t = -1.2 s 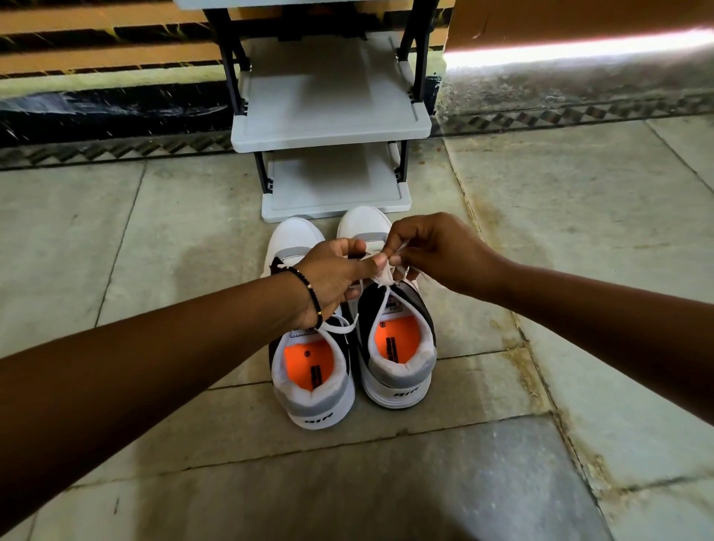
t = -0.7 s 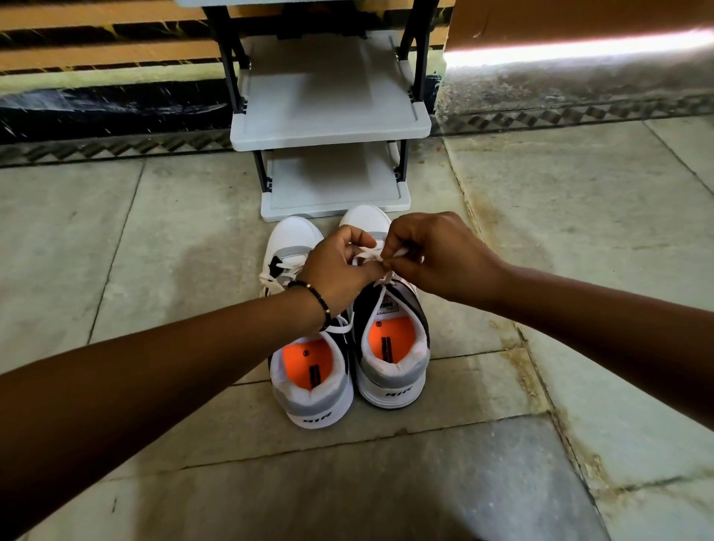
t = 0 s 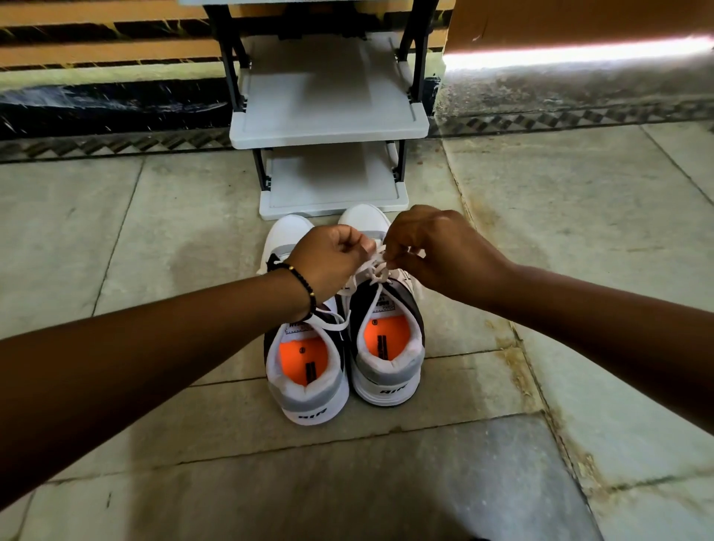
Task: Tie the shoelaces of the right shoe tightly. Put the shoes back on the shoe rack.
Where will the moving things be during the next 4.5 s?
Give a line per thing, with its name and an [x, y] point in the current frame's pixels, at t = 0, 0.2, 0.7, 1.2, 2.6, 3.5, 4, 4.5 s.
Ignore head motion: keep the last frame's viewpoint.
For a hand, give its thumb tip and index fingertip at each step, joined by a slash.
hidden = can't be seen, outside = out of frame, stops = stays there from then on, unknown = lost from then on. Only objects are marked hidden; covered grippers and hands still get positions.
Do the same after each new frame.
white and black sneaker with orange insole: [301, 328] [301, 328] [301, 328] [301, 328] [294, 276] hidden hidden outside
white and black sneaker with orange insole: [380, 306] [380, 306] [380, 306] [380, 306] [370, 279] hidden hidden outside
left hand: [375, 238]/[375, 251] [368, 239]/[372, 252] [336, 247]/[332, 260] [323, 258]/[317, 252] [304, 339]/[279, 298] unknown
right hand: [393, 259]/[388, 262] [399, 259]/[394, 262] [430, 281]/[411, 286] [449, 290]/[431, 305] [402, 329]/[396, 306] unknown

